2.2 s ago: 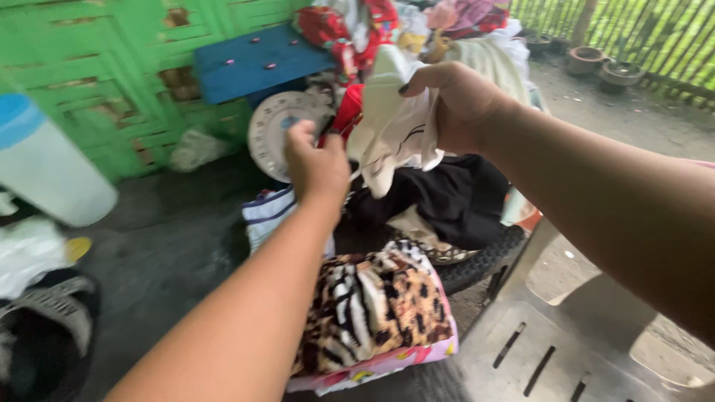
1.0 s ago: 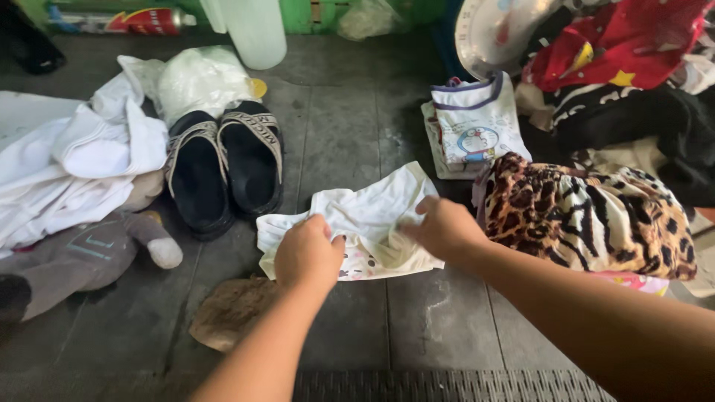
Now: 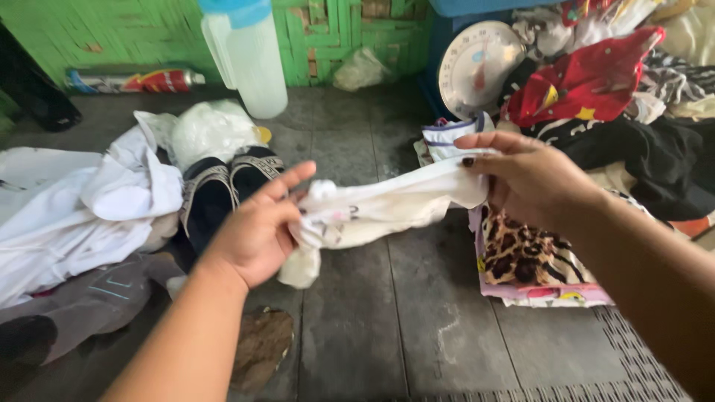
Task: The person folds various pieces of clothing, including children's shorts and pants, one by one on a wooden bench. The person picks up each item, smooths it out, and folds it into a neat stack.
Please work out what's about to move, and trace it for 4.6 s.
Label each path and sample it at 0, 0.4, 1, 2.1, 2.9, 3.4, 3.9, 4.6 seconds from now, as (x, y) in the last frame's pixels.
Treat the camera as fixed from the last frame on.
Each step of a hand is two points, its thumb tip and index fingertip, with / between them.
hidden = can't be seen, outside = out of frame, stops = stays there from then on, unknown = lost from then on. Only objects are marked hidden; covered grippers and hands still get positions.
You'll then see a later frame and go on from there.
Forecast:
white printed child's tank top: (380, 210) (372, 186) (371, 221) (369, 280) (375, 261) (383, 272) (394, 226) (485, 102)
left hand: (298, 214)/(311, 177) (265, 149)/(264, 127) (274, 261)/(280, 248) (313, 336)/(313, 325) (293, 257)/(290, 233) (368, 256)/(364, 246) (372, 190)/(366, 174) (451, 67)/(450, 68)
right hand: (472, 162)/(458, 151) (483, 123)/(469, 104) (473, 242)/(470, 236) (454, 289)/(460, 276) (456, 249)/(460, 220) (406, 291)/(407, 297) (445, 201)/(443, 180) (536, 77)/(532, 72)

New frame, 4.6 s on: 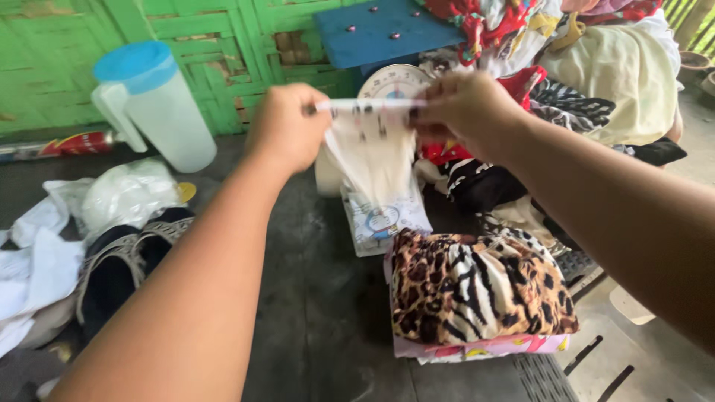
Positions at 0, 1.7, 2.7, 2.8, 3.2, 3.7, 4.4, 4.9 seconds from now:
white printed child's tank top: (371, 151) (385, 194) stops
red bubble-tea print top: (516, 92) (444, 94) (300, 375) (303, 371) (280, 293) (266, 312) (268, 307) (228, 235)
left hand: (329, 119)/(330, 119) (429, 99)/(425, 96) (288, 328)/(306, 299) (308, 338)/(333, 301) (142, 289)/(120, 281) outside (193, 378)/(186, 385) (63, 275)/(54, 237)
right hand: (419, 121)/(417, 114) outside (337, 364)/(343, 361) (321, 345)/(315, 341) (309, 267)/(310, 244) (355, 327)/(350, 316) (361, 306)/(366, 302) (315, 159)/(304, 146)

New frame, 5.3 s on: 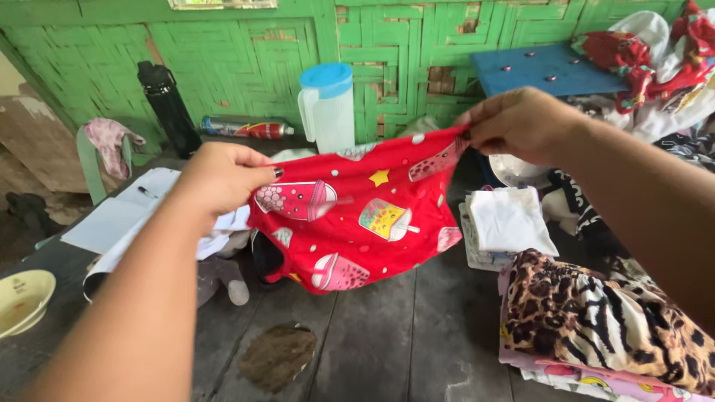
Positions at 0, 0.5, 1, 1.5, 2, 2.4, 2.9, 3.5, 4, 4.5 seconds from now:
red bubble-tea print top: (357, 212) (359, 178) (397, 340) (399, 334) (405, 337) (402, 352) (404, 349) (364, 346) (380, 331) (473, 254)
left hand: (274, 170)/(277, 165) (263, 148)/(262, 139) outside/(315, 396) (339, 352)/(326, 347) (354, 293)/(347, 277) (331, 335)/(335, 330) (339, 321)/(343, 308) (337, 333)/(338, 326) (347, 311)/(355, 332) (445, 245)/(457, 237)
right hand: (472, 128)/(459, 119) (468, 119)/(469, 109) (511, 382)/(494, 372) (491, 341)/(496, 320) (456, 282)/(437, 259) (491, 343)/(477, 331) (476, 336)/(492, 328) (428, 329)/(437, 322) (396, 313)/(395, 303) (524, 232)/(495, 261)

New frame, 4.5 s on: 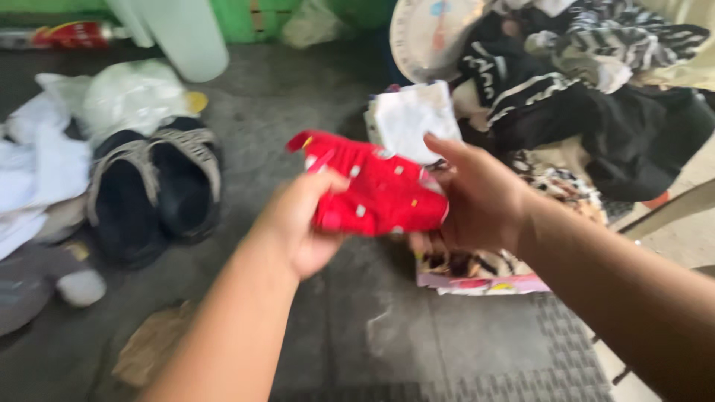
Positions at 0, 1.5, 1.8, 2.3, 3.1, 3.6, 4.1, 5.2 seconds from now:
red bubble-tea print top: (374, 188) (434, 113) stops
black-and-white striped shorts: (631, 33) (646, 40) (657, 37) outside (320, 259) (268, 243) (316, 260) (535, 172)
left hand: (340, 181)/(356, 167) (586, 73)/(580, 52) (637, 48)/(644, 37) outside (285, 252)/(247, 204) (291, 173)/(250, 114) (278, 205)/(267, 170) (435, 163)/(425, 156)
right hand: (432, 151)/(401, 191) (659, 90)/(701, 61) (653, 81)/(644, 80) (673, 5)/outside (315, 150)/(302, 138) (309, 133)/(286, 140) (351, 199)/(312, 176) (606, 177)/(586, 180)

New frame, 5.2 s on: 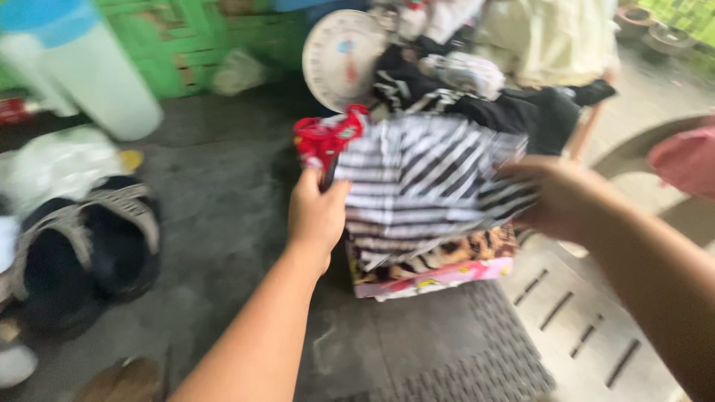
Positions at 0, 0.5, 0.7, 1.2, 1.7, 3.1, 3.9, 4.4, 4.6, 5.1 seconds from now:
black-and-white striped shorts: (430, 179) (408, 212) (408, 219) (421, 215) (414, 212) stops
black Adidas leggings: (492, 112) (492, 112) (492, 112) (492, 112) (497, 113) (101, 61) (42, 252) (160, 217) (162, 230) (172, 291)
left hand: (346, 185)/(338, 180) (444, 225)/(427, 174) (429, 231)/(407, 184) (432, 224)/(407, 183) (499, 104)/(491, 117) (19, 66)/(39, 8) outside (45, 297)/outside (64, 307)/outside (55, 348)/(25, 338)
right hand: (492, 171)/(480, 176) (465, 197)/(477, 158) (452, 209)/(450, 170) (510, 170)/(537, 133) (503, 140)/(495, 142) (119, 31)/outside (117, 75)/(114, 74) (88, 85)/(105, 97) (107, 95)/(124, 101) (196, 178)/(137, 187)

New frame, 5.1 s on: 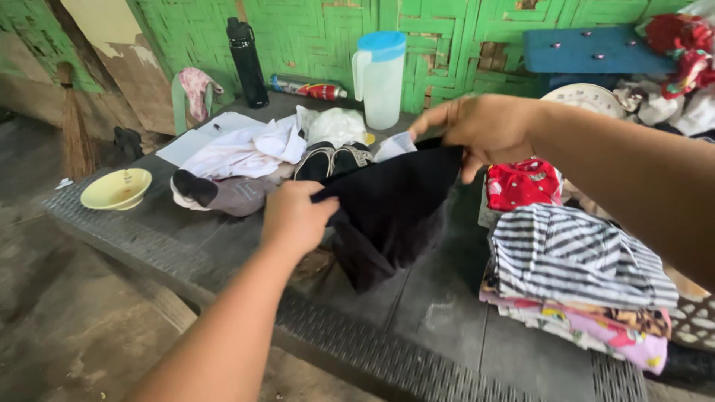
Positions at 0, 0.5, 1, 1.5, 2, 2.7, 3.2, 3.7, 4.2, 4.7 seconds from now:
black Adidas leggings: (391, 207) (175, 347) outside outside outside outside outside (286, 281) (359, 277) (345, 292)
left hand: (336, 202)/(324, 193) (42, 360)/(70, 331) outside outside outside outside outside/(172, 339) (243, 252)/(247, 243) (306, 192)/(296, 178) (209, 282)/(180, 304)
right hand: (446, 147)/(415, 141) (247, 346)/(300, 317) outside/(117, 374) (200, 359)/(207, 327) (115, 363)/(118, 334) outside/(0, 345) (209, 289)/(163, 260) (405, 172)/(392, 142) (501, 254)/(514, 236) (491, 287)/(486, 251)

